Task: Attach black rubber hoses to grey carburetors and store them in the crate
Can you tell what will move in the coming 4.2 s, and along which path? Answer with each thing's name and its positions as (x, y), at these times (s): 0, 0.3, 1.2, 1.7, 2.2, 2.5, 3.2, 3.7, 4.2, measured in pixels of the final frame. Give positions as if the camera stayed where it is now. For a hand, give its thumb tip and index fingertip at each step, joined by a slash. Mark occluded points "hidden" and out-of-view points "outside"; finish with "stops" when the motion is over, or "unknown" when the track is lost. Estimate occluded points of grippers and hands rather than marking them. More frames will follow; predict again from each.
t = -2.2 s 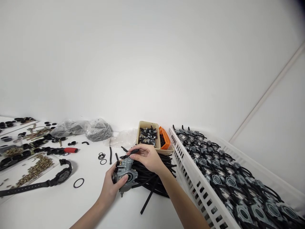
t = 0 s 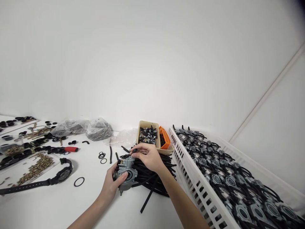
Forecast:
right hand: (131, 155)/(131, 152) (128, 157)/(130, 152) (130, 163)/(127, 152) (128, 167)/(127, 155) (122, 162)/(121, 158) (128, 155)/(122, 159) (123, 165)/(121, 155) (132, 158)/(131, 157) (123, 164)/(121, 157)

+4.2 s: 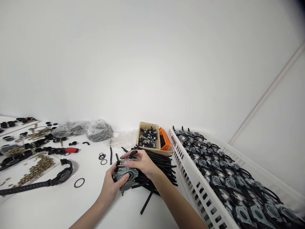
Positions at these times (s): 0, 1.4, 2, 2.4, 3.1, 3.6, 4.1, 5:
right hand: (123, 165)/(122, 158) (133, 160)/(133, 156) (132, 160)/(128, 159) (128, 165)/(124, 158) (129, 159)/(123, 159) (132, 153)/(123, 151) (127, 157)/(131, 153) (131, 154)/(129, 150)

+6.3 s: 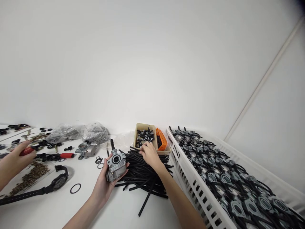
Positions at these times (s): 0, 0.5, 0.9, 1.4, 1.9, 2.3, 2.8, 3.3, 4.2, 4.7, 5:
grey carburetor: (117, 165) (117, 164) (116, 163) (112, 162) (111, 162) (109, 163) (108, 163) (109, 163) (111, 165) (115, 170) (117, 172)
carburetor cap with black rubber elbow: (113, 146) (113, 145) (111, 144) (107, 144) (104, 145) (103, 146) (102, 147) (102, 146) (108, 145) (116, 147) (118, 148)
long black rubber hose: (145, 152) (161, 135) (150, 141) (152, 156) (151, 149) (153, 156) (149, 164) (147, 163) (118, 152) (108, 153) (109, 159)
left hand: (109, 160)/(114, 153) (109, 159)/(112, 151) (107, 158)/(110, 151) (105, 157)/(106, 151) (101, 157)/(104, 154) (100, 157)/(104, 155) (100, 158)/(103, 156) (100, 158)/(103, 156) (102, 159)/(107, 155) (105, 159)/(113, 157) unknown
right hand: (140, 150)/(140, 150) (169, 130)/(169, 131) (156, 134)/(156, 135) (120, 163)/(119, 162) (119, 163)/(121, 163) (117, 165)/(119, 164) (113, 169)/(118, 167) (115, 165)/(117, 165) (113, 169)/(118, 148) (119, 178)/(119, 145) (123, 183)/(119, 145)

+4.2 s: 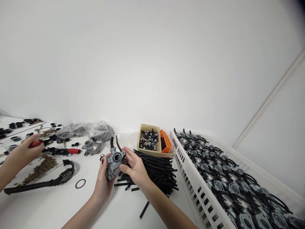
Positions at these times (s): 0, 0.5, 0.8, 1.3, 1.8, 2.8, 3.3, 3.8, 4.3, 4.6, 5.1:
grey carburetor: (115, 164) (118, 169) (121, 172) (122, 169) (116, 161) (116, 162) (116, 162) (117, 163) (117, 168) (123, 178) (122, 175)
carburetor cap with black rubber elbow: (112, 144) (120, 147) (122, 147) (125, 148) (113, 143) (113, 144) (113, 144) (115, 145) (118, 146) (130, 154) (128, 151)
long black rubber hose: (122, 152) (113, 152) (114, 157) (109, 173) (123, 170) (119, 168) (125, 165) (124, 165) (124, 170) (126, 184) (125, 183)
left hand: (107, 157)/(111, 153) (109, 158)/(117, 156) unknown
right hand: (117, 168)/(122, 147) (122, 178)/(123, 145) (127, 183)/(124, 145) (129, 176)/(128, 143) (119, 176)/(117, 171) (125, 168)/(117, 169) (117, 170)/(124, 156) (122, 165)/(123, 165) (129, 154)/(130, 152) (129, 153)/(126, 150) (131, 151)/(128, 146)

